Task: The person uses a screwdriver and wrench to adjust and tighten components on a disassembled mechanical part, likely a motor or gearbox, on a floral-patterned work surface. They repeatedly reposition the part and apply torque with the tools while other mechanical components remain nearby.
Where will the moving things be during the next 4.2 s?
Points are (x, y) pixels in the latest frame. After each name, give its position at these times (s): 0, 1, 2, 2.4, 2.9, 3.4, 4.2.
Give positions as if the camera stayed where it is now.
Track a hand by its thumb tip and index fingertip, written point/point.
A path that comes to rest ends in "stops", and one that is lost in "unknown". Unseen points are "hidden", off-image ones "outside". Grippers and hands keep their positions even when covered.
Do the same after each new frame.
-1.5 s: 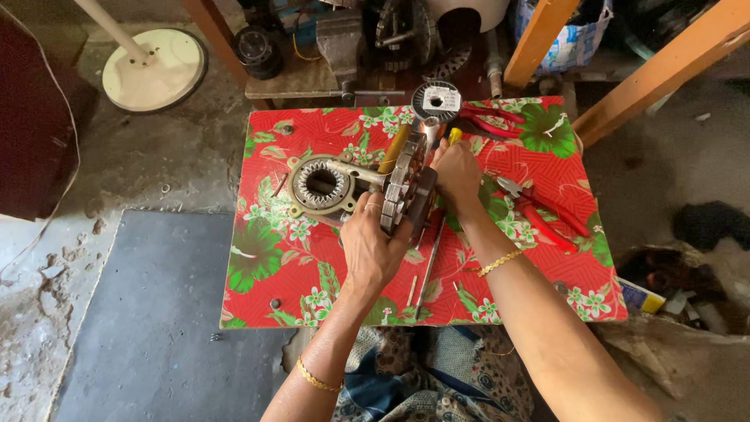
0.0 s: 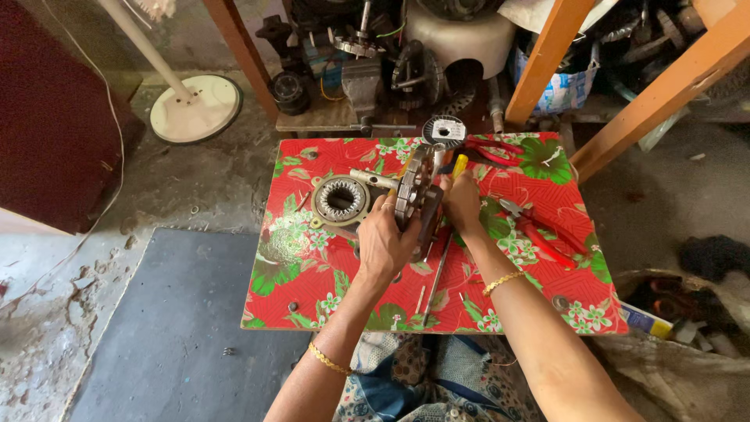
left hand: (417, 216)/(394, 189) (423, 218)/(409, 196) (422, 205)/(399, 200) (420, 208)/(398, 205) (421, 209)/(398, 207) (419, 215)/(399, 195) (419, 251)/(383, 219)

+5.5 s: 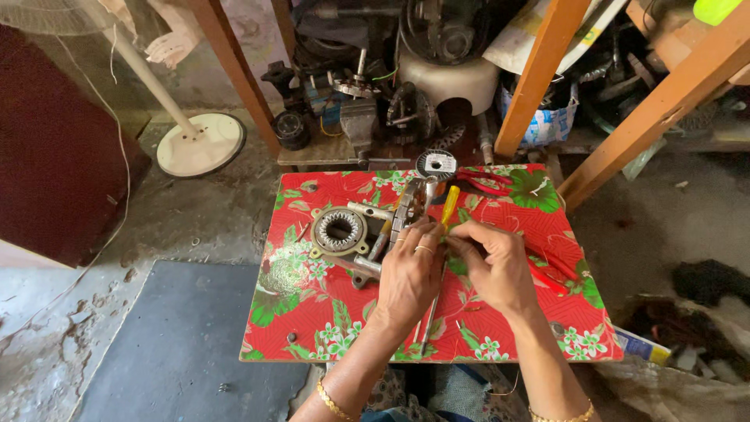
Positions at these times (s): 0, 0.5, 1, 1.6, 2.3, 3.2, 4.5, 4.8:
thin copper wire: (445, 236) (427, 217) (425, 213) (416, 199) (421, 201) (430, 197) (445, 226) (424, 250)
left hand: (440, 249)/(440, 224) (434, 235)/(435, 231) (428, 220)/(426, 215) (410, 178)/(405, 184) (401, 192)/(398, 194) (402, 202)/(402, 194) (405, 196)/(395, 185) (442, 212)/(435, 167)
right hand: (456, 241)/(451, 235) (434, 228)/(425, 215) (430, 221)/(426, 215) (428, 217)/(427, 216) (437, 209)/(435, 209) (455, 192)/(454, 201) (458, 235)/(466, 249) (431, 255)/(440, 266)

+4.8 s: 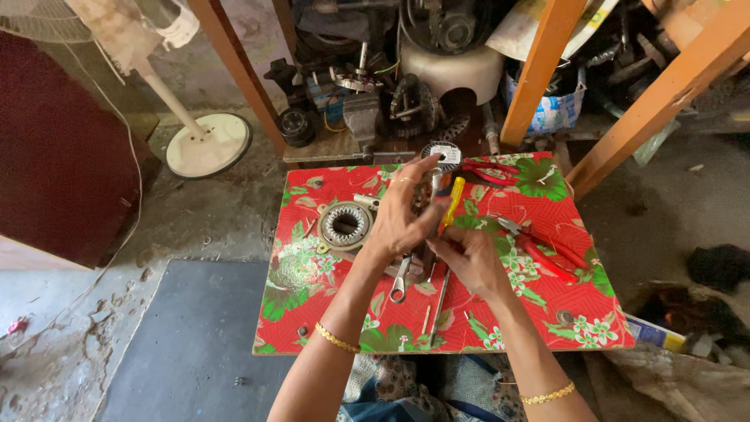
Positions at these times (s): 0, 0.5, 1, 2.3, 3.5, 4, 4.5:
metal motor stator and vise assembly: (374, 223) (380, 223) (420, 228) (409, 233) stops
thin copper wire: (429, 239) (438, 243) (441, 247) (475, 247) (429, 218) (428, 204) (422, 210)
left hand: (443, 200)/(436, 155) (434, 197)/(447, 177) (421, 209)/(418, 171) (462, 268)/(471, 250) (420, 196)/(411, 204) (409, 199)/(403, 205) (410, 204)/(405, 210)
right hand: (436, 244)/(445, 255) (444, 247)/(449, 255) (448, 251)/(452, 258) (492, 248)/(483, 251) (439, 230)/(436, 226) (494, 198)/(466, 210) (475, 197)/(453, 221)

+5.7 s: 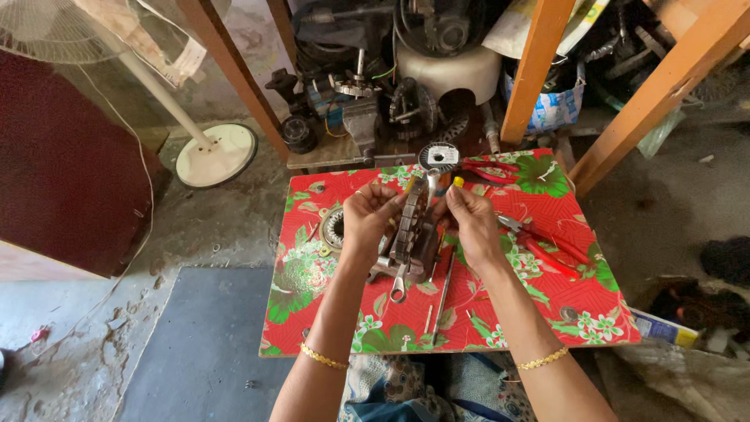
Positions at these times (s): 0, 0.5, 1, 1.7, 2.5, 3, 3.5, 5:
metal motor stator and vise assembly: (398, 234) (398, 234) (379, 232) (384, 225) (385, 225) (385, 223) (388, 220) (394, 219)
thin copper wire: (425, 203) (420, 208) (429, 228) (464, 236) hidden hidden hidden hidden
left hand: (400, 198)/(394, 198) (399, 200)/(390, 196) (420, 206)/(408, 179) (414, 197)/(400, 179) (409, 199)/(396, 185) (409, 198)/(395, 183) (410, 201)/(395, 179) (408, 212)/(386, 191)
right hand: (452, 190)/(439, 208) (431, 214)/(432, 225) (431, 236)/(432, 239) (473, 226)/(469, 238) (468, 195)/(496, 181) (442, 199)/(454, 201) (440, 185)/(451, 191) (424, 180)/(424, 182)

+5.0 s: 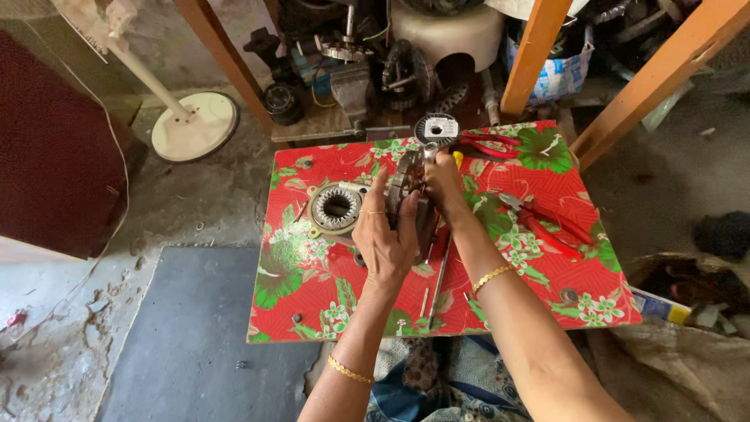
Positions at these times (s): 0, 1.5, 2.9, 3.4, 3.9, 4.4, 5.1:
metal motor stator and vise assembly: (395, 205) (389, 206) (391, 210) (380, 225) (380, 225) (380, 217) (375, 213)
left hand: (410, 196)/(385, 172) (412, 224)/(379, 195) (406, 241)/(388, 239) (409, 267)/(378, 240) (361, 278)/(335, 262) (373, 276)/(342, 244) (297, 223)/(302, 208)
right hand: (424, 155)/(423, 156) (421, 158)/(417, 158) (422, 153)/(425, 159) (420, 156)/(425, 162) (442, 203)/(438, 206) (436, 198)/(425, 204) (438, 201)/(425, 193)

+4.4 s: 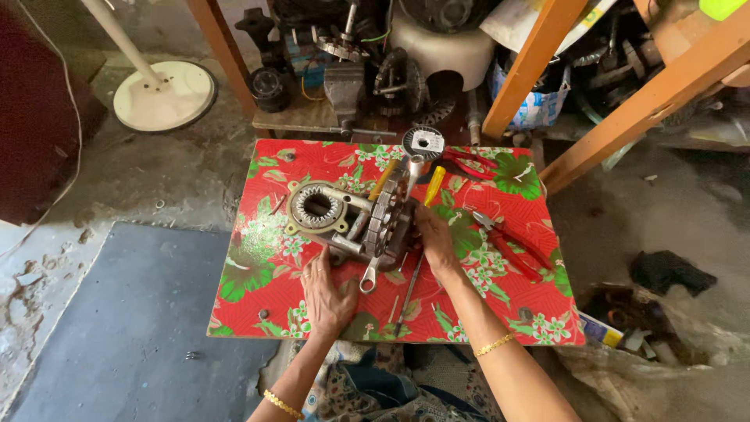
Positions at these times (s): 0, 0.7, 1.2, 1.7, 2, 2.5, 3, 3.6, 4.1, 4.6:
metal motor stator and vise assembly: (369, 220) (363, 216) (365, 227) (366, 231) (368, 231) (369, 236) (369, 236) (370, 230) (366, 224) (366, 224)
left hand: (350, 277)/(323, 243) (280, 217)/(285, 203) (290, 230)/(285, 227) (291, 226)/(284, 227) (293, 228)/(286, 228) (297, 212)/(271, 206) (363, 278)/(344, 255) (376, 271)/(366, 266) (367, 258)/(357, 257) (433, 251)/(433, 233)
right hand: (420, 208)/(408, 213) (421, 211)/(409, 202) (419, 207)/(403, 194) (418, 209)/(408, 204) (417, 210)/(409, 207) (406, 214)/(407, 216) (425, 214)/(413, 215) (412, 218)/(413, 202) (426, 195)/(415, 197) (426, 204)/(427, 208)

